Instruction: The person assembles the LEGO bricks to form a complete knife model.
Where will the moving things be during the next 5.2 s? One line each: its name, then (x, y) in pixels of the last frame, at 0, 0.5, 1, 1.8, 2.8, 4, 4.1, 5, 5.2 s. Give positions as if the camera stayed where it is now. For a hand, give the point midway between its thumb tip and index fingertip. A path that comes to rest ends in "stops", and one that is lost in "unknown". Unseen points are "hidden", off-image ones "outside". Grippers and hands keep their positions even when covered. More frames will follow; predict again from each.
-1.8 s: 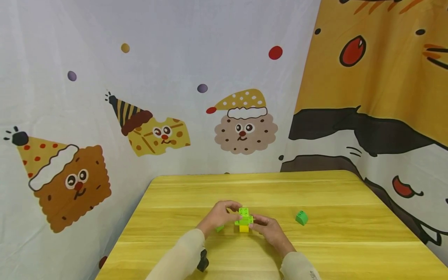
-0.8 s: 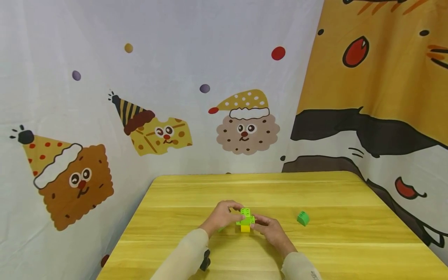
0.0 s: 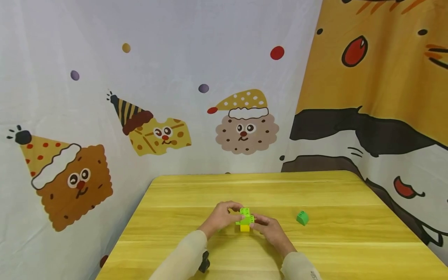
lime green square LEGO brick: (220, 228) (220, 228) (220, 228) (220, 228) (220, 227) (220, 227) (220, 226) (222, 205) (225, 203)
left hand: (246, 213) (239, 211) (230, 210) (221, 218) (221, 228) (220, 229) (221, 228) (224, 207) (225, 205)

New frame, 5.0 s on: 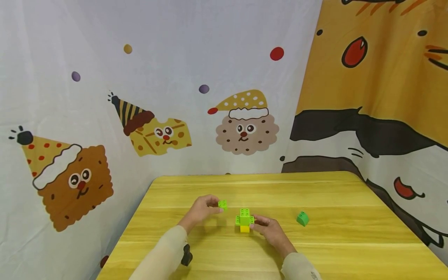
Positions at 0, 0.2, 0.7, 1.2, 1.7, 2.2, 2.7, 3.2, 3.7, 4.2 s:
lime green square LEGO brick: (223, 205) (225, 203) (229, 199) (234, 196) (239, 198) (243, 201) (244, 205) stops
left hand: (224, 208) (225, 205) (230, 201) (235, 197) (240, 199) (242, 202) (244, 206) stops

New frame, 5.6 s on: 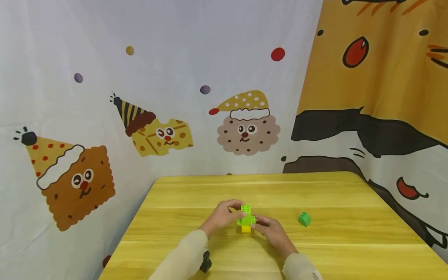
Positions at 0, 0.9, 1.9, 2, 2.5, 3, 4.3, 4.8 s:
left hand: (248, 210) (250, 210) (241, 216) (240, 217) (241, 222) stops
right hand: (253, 221) (253, 221) (253, 221) (253, 221) (253, 221) (254, 220) (285, 205) (304, 211)

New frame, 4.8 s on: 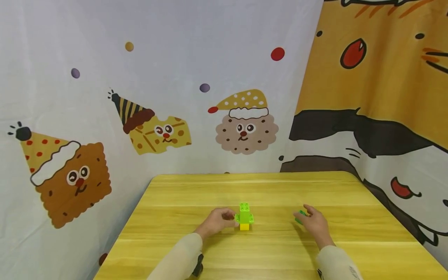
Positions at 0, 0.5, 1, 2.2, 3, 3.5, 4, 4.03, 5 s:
dark green curved LEGO brick: (301, 215) (301, 216) (293, 215) (263, 199) (246, 199) stops
right hand: (301, 209) (303, 216) (296, 215) (265, 198) (247, 200) (245, 203) stops

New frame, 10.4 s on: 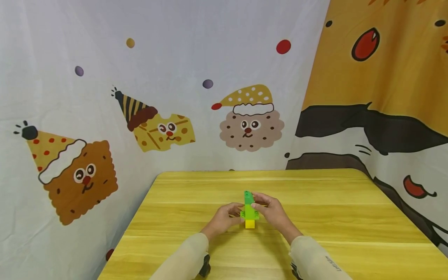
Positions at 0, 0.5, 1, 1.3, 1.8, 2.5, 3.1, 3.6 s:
yellow and lime LEGO knife assembly: (250, 215) (249, 215) (249, 214) (249, 214) (249, 216) (250, 218) (250, 220) (250, 224)
right hand: (253, 199) (253, 198) (254, 201) (253, 202) (254, 208) (255, 210) (254, 212) (255, 216)

